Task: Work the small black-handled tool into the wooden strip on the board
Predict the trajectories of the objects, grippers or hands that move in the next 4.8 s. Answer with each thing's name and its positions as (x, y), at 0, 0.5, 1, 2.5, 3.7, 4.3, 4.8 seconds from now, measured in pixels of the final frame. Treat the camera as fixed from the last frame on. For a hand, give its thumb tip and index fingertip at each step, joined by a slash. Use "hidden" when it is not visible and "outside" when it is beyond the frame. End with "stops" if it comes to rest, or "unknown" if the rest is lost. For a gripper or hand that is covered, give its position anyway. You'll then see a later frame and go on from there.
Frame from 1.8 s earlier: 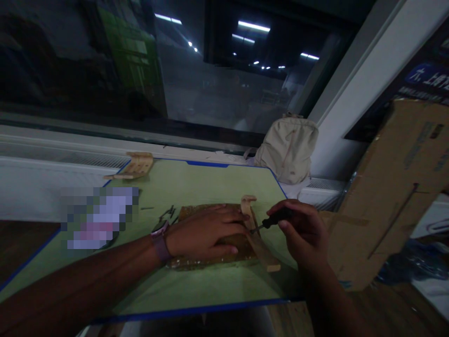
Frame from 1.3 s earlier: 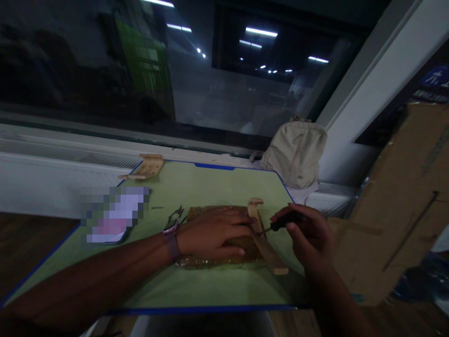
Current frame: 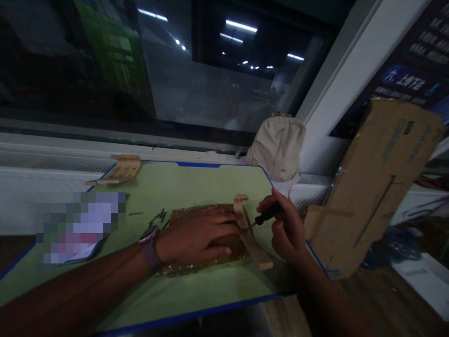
small black-handled screwdriver: (262, 218) (264, 221) (263, 220) (257, 211) stops
right hand: (272, 222)/(270, 193) (268, 223)/(269, 199) (269, 219)/(268, 199) (262, 203)/(256, 187) (263, 205)/(261, 191) (263, 208)/(264, 197) (262, 207)/(268, 197)

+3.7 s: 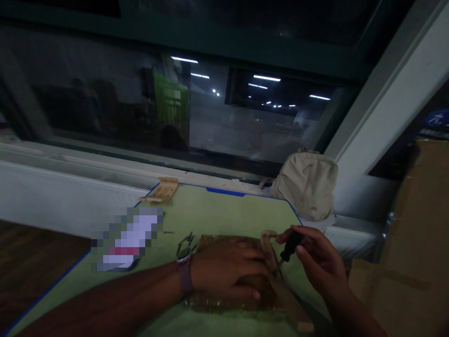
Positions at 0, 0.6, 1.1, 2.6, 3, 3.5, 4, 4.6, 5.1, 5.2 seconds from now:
small black-handled screwdriver: (287, 253) (285, 255) (288, 256) (288, 260) (296, 259) (293, 257) (294, 260) (295, 259) (287, 259) (290, 256)
left hand: (267, 307)/(272, 281) (266, 309)/(274, 284) (266, 308)/(275, 284) (266, 306)/(273, 282) (260, 301)/(272, 283) stops
right hand: (295, 247)/(292, 231) (296, 251)/(297, 239) (295, 250)/(302, 239) (300, 257)/(294, 240) (307, 262)/(289, 235) (301, 262)/(287, 227) (288, 252)/(302, 242) (293, 252)/(297, 242) (294, 260)/(289, 243) (291, 254)/(292, 238)

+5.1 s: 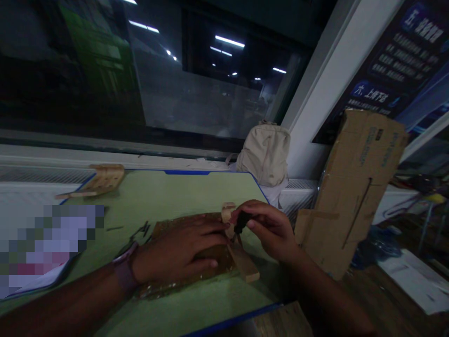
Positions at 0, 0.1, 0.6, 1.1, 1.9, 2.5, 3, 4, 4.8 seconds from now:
small black-handled screwdriver: (239, 226) (243, 222) (243, 232) (245, 232) (243, 232) (244, 227) (249, 229) (241, 230) (251, 225)
right hand: (246, 225)/(240, 211) (244, 220)/(245, 206) (254, 236)/(247, 222) (260, 235)/(249, 220) (254, 235)/(240, 216) (257, 227)/(241, 207) (258, 228)/(243, 212) (254, 225)/(249, 218) (254, 215)/(249, 208)

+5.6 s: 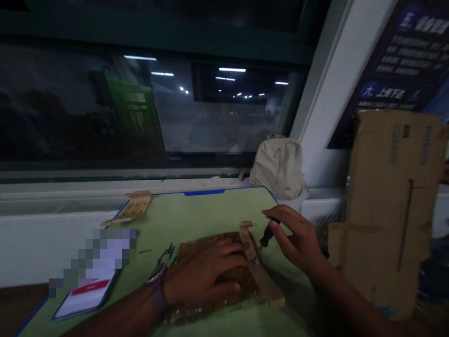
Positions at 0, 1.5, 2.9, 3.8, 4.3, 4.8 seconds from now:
small black-handled screwdriver: (266, 238) (263, 243) (265, 245) (266, 238) (266, 250) (263, 237)
left hand: (250, 295)/(256, 270) (250, 300)/(259, 268) (243, 293)/(260, 266) stops
right hand: (270, 221)/(262, 217) (272, 243)/(262, 228) (268, 246)/(264, 230) (263, 227)/(269, 222) (270, 261)/(255, 239) (261, 237)/(253, 210)

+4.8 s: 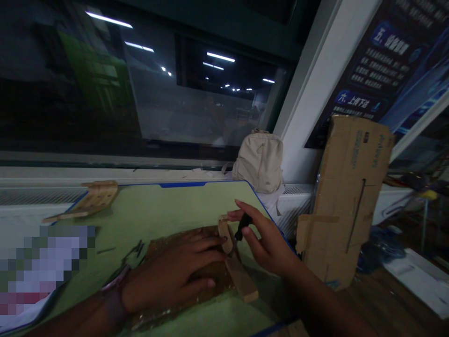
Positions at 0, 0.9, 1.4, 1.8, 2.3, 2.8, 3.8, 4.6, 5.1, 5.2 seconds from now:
small black-handled screwdriver: (241, 231) (237, 243) (239, 242) (237, 243) (243, 233) (243, 235) (239, 239) (240, 235) (241, 243) (241, 239)
right hand: (239, 231)/(233, 204) (243, 242)/(235, 227) (247, 238)/(240, 227) (249, 243)/(233, 230) (246, 222)/(241, 212) (243, 229)/(241, 218) (249, 232)/(236, 215) (246, 228)/(240, 217) (250, 243)/(230, 218) (242, 239)/(231, 215)

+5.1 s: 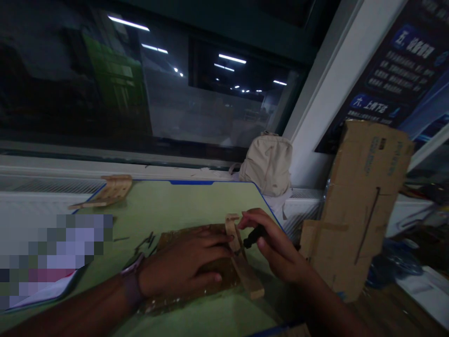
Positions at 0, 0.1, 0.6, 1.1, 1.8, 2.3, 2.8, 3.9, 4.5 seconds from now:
right hand: (259, 241)/(240, 215) (250, 237)/(240, 213) (261, 239)/(244, 226) (262, 236)/(246, 220) (251, 234)/(246, 219) (250, 230)/(244, 210) (253, 231)/(258, 224) (254, 230)/(251, 222) (254, 231)/(250, 226)

